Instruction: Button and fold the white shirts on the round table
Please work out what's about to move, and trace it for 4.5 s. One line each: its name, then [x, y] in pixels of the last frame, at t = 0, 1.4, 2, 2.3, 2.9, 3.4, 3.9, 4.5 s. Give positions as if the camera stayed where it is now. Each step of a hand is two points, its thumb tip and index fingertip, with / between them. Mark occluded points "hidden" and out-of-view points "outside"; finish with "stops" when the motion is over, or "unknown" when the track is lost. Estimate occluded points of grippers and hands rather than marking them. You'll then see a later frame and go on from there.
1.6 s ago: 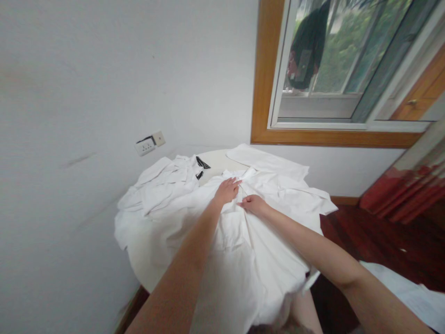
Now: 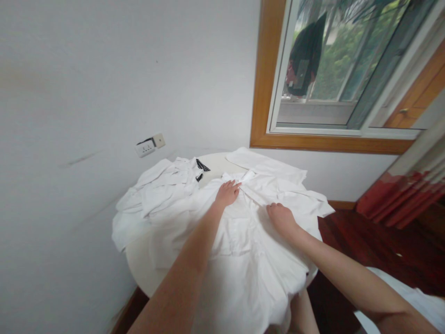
white button-up shirt: [250, 237] [248, 238] [249, 242] [248, 242] [248, 243] [250, 248] [249, 249] [244, 248]
left hand: [238, 190]/[240, 183] [244, 196]/[245, 189] [244, 201]/[245, 192] [244, 201]/[245, 192] [245, 201]/[246, 193] [251, 209]/[250, 198] [239, 197]/[242, 189] [208, 186]/[204, 186]
right hand: [274, 212]/[269, 212] [264, 202]/[262, 194] [293, 211]/[285, 202] [304, 212]/[293, 206] [278, 193]/[273, 189] [268, 202]/[269, 192] [245, 199]/[245, 190] [245, 201]/[246, 191]

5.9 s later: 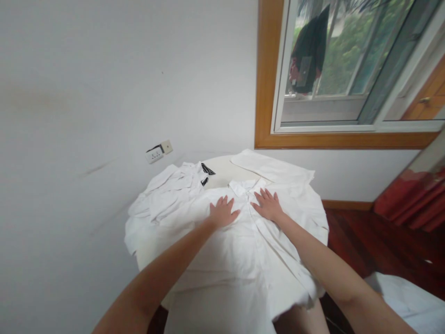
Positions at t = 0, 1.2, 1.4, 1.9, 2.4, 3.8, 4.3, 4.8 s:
white button-up shirt: [250, 252] [250, 247] stops
left hand: [238, 210]/[234, 200] [244, 197]/[244, 189] [244, 198]/[244, 190] [244, 196]/[245, 194] [245, 196]/[245, 195] [247, 193]/[246, 192] stops
right hand: [252, 204]/[256, 193] [250, 197]/[254, 188] [251, 196]/[254, 189] [252, 196]/[249, 197] [251, 196]/[250, 197] [253, 188]/[250, 192] stops

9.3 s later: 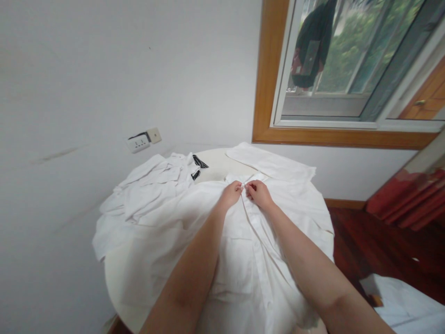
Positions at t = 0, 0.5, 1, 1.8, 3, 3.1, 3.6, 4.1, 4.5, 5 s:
left hand: [241, 189]/[243, 187] [242, 189]/[244, 187] [241, 189]/[243, 188] [243, 188]/[242, 186] [242, 188]/[244, 186] [242, 186]/[243, 184] [236, 188]/[238, 184] [237, 185]/[237, 185] [239, 182]/[238, 183] [235, 187]/[226, 178]
right hand: [247, 186]/[246, 189] [248, 187]/[247, 190] [248, 186]/[247, 190] [248, 187]/[245, 187] [248, 188]/[247, 185] [248, 188]/[248, 185] [249, 190]/[248, 186] [248, 191]/[243, 188] [249, 187]/[245, 185] [261, 184]/[265, 178]

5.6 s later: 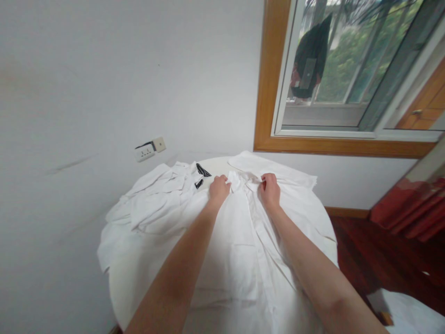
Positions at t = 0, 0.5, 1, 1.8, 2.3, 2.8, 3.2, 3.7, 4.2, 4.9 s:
white button-up shirt: [250, 252] [249, 241] [250, 249] [246, 254] [247, 251] stops
left hand: [229, 183]/[226, 181] [228, 187]/[226, 178] [239, 207]/[235, 198] [235, 206]/[240, 204] [238, 208]/[241, 205] [243, 208]/[242, 207] [244, 208]/[242, 206] [244, 205]/[242, 208] stops
right hand: [265, 185]/[260, 179] [255, 183]/[249, 175] [271, 213]/[263, 206] [246, 207]/[243, 207] [246, 211]/[248, 208] [253, 206]/[252, 210] [250, 207]/[250, 210] [250, 205]/[248, 206] [249, 206]/[247, 210] [247, 207]/[244, 207]

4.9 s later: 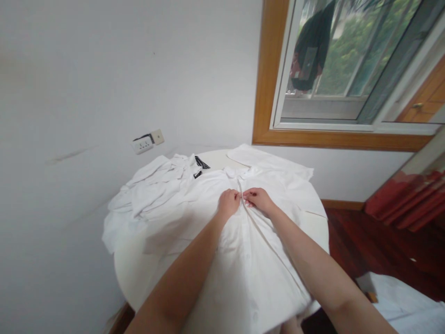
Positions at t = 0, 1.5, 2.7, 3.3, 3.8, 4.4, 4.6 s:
left hand: [239, 193]/[238, 197] [236, 194]/[236, 196] [236, 195]/[237, 197] [239, 197]/[239, 198] [237, 197]/[238, 198] [236, 196]/[235, 189] [234, 197]/[239, 191]
right hand: [244, 197]/[242, 196] [245, 198]/[242, 197] [244, 198]/[242, 197] [245, 198]/[243, 199] [242, 195]/[243, 198] [248, 188]/[245, 195] [254, 186]/[251, 188]

